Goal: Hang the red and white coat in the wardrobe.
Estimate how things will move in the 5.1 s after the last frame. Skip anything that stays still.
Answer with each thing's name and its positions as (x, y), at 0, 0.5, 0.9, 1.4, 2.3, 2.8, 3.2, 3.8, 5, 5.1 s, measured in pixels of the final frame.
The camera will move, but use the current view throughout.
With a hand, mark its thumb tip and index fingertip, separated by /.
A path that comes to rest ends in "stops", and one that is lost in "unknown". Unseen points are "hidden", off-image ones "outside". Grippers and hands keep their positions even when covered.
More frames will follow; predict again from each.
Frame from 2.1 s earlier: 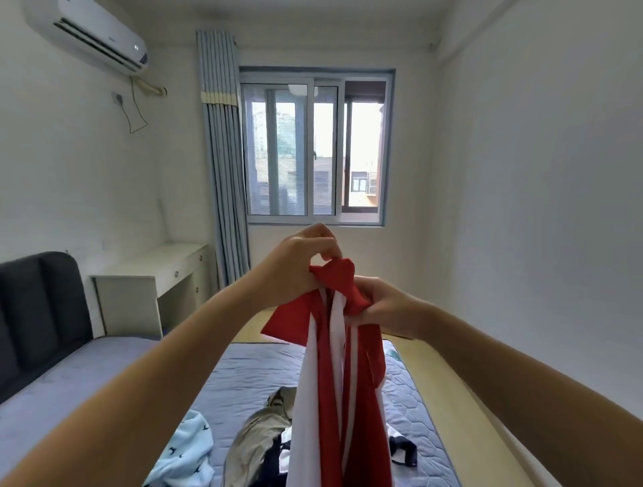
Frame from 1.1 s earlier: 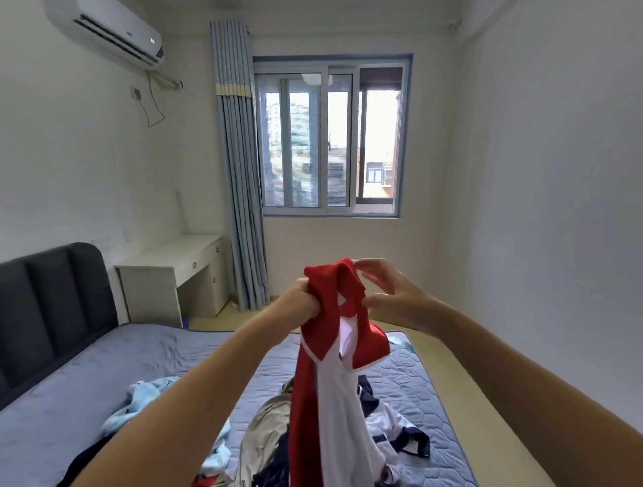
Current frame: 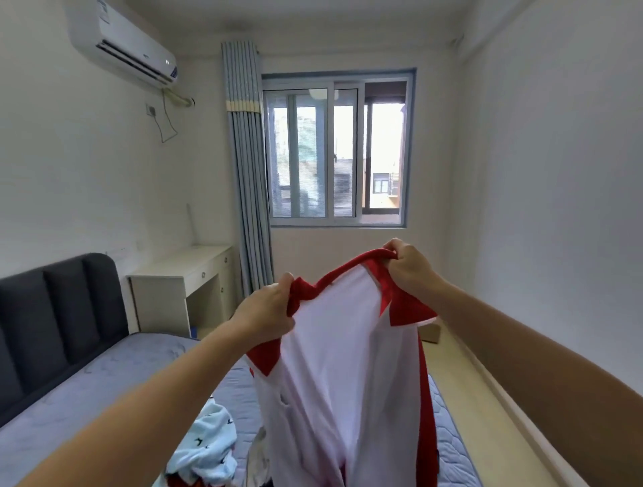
red and white zip jacket: (342, 382) (356, 374) (358, 382) (357, 377) outside outside stops
left hand: (294, 315)/(290, 292) (257, 279)/(257, 286) (264, 278)/(268, 286) (307, 276)/(314, 272) outside outside outside outside outside outside
right hand: (385, 255)/(377, 255) (428, 260)/(422, 270) (448, 276)/(443, 291) (395, 284)/(387, 274) outside outside outside outside outside outside

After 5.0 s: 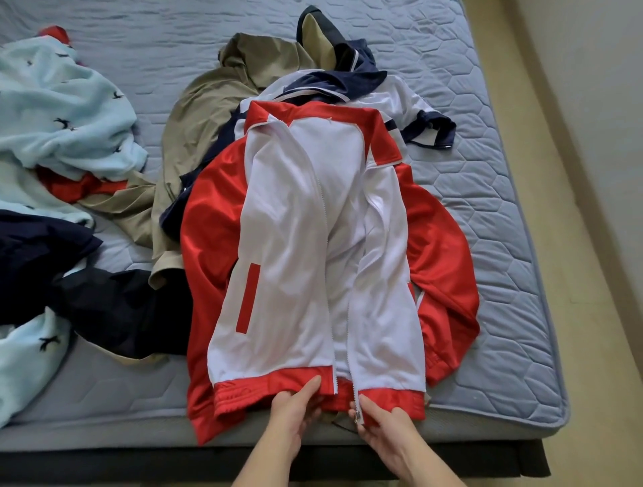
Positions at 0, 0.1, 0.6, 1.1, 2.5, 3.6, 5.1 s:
left hand: (321, 382)/(319, 384) (331, 379)/(329, 384) (341, 378)/(343, 394) (343, 360)/(341, 399) (343, 358)/(323, 394) (342, 372)/(321, 399) (318, 332)/(316, 332)
right hand: (354, 401)/(350, 407) (350, 405)/(345, 410) (348, 398)/(342, 397) (345, 389)/(340, 384) (347, 376)/(350, 376) (342, 383)/(355, 410) (360, 274)/(363, 278)

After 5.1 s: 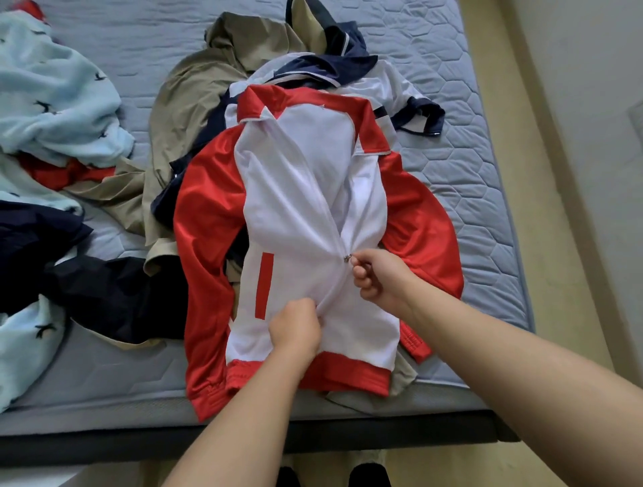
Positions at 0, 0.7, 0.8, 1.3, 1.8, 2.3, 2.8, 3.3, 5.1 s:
red and white zip jacket: (313, 246) (320, 231) (321, 221) (329, 235) (330, 243) (324, 265) (306, 220) hidden hidden
left hand: (313, 314)/(310, 314) (335, 252)/(320, 259) (342, 238)/(329, 247) (336, 176)/(326, 191) (315, 155)/(312, 156) (310, 174)/(319, 182) outside unknown
right hand: (352, 259)/(355, 262) (355, 196)/(359, 200) (364, 182)/(367, 182) (368, 178)/(371, 187) (357, 190)/(353, 205) (348, 181)/(354, 180) (390, 19)/outside unknown

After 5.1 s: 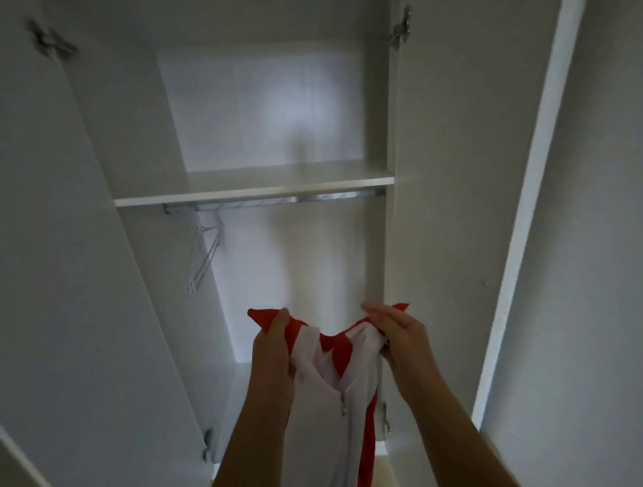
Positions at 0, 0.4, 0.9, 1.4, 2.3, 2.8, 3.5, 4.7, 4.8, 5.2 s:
red and white zip jacket: (330, 402) (284, 344) (228, 309) (186, 297) (179, 296) (180, 301) (196, 301) (295, 341) (291, 339) (277, 341)
white wire hanger: (206, 256) (206, 256) (206, 256) (206, 256) (211, 257) (213, 252) (237, 247) (308, 268) (299, 277) (290, 318)
left hand: (287, 307)/(295, 316) (227, 294)/(238, 302) (190, 261)/(195, 267) (170, 257)/(176, 262) (162, 264)/(166, 268) (169, 263)/(172, 269) (188, 262)/(188, 266) (271, 279)/(273, 285) (267, 277)/(269, 282) (229, 290)/(229, 290)
right hand: (367, 314)/(357, 308) (303, 288)/(295, 279) (255, 276)/(256, 270) (209, 250)/(207, 250) (203, 246)/(199, 248) (210, 248)/(206, 247) (237, 234)/(234, 238) (326, 255)/(322, 264) (316, 267)/(313, 276) (304, 308)/(309, 319)

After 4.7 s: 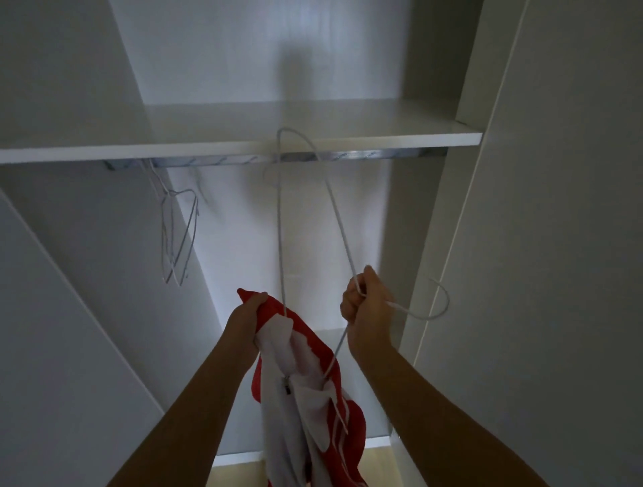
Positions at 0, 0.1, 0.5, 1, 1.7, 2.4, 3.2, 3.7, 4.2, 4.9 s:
red and white zip jacket: (304, 402) (299, 401) (276, 399) (273, 394) (318, 357) (343, 290) (344, 255) (348, 257) (354, 259) (340, 252)
white wire hanger: (327, 281) (311, 292) (292, 351) (314, 372) (332, 282) (359, 231) (356, 189) stops
left hand: (267, 295)/(269, 305) (260, 291)/(264, 301) (198, 312)/(198, 313) (231, 279)/(218, 302) (263, 292)/(267, 289) (321, 229)/(317, 230) (317, 192)/(313, 192) (317, 201)/(312, 194) (323, 213)/(323, 213) (316, 217)/(313, 217)
right hand: (362, 269)/(358, 294) (342, 284)/(340, 308) (319, 345)/(328, 371) (305, 371)/(298, 372) (326, 277)/(324, 287) (363, 226)/(366, 244) (356, 182)/(362, 195) (373, 213)/(379, 206) (377, 218)/(376, 201) (340, 252)/(336, 257)

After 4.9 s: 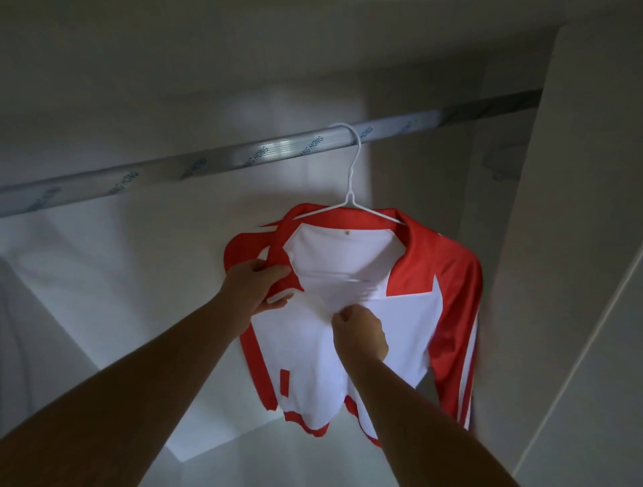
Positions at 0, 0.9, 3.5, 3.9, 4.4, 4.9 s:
red and white zip jacket: (347, 316) (360, 333) (349, 321) (360, 314) (359, 302) (359, 306)
white wire hanger: (350, 205) (350, 205) (350, 205) (350, 205) (350, 205) (339, 189)
left hand: (289, 265)/(283, 265) (325, 365)/(309, 350) (272, 208)/(286, 223) (275, 199)/(275, 189) (270, 203)/(276, 195) (334, 199)/(328, 197)
right hand: (344, 315)/(340, 325) (331, 326)/(335, 341) (383, 256)/(378, 242) (407, 209)/(387, 197) (397, 201)/(380, 198) (399, 274)/(406, 280)

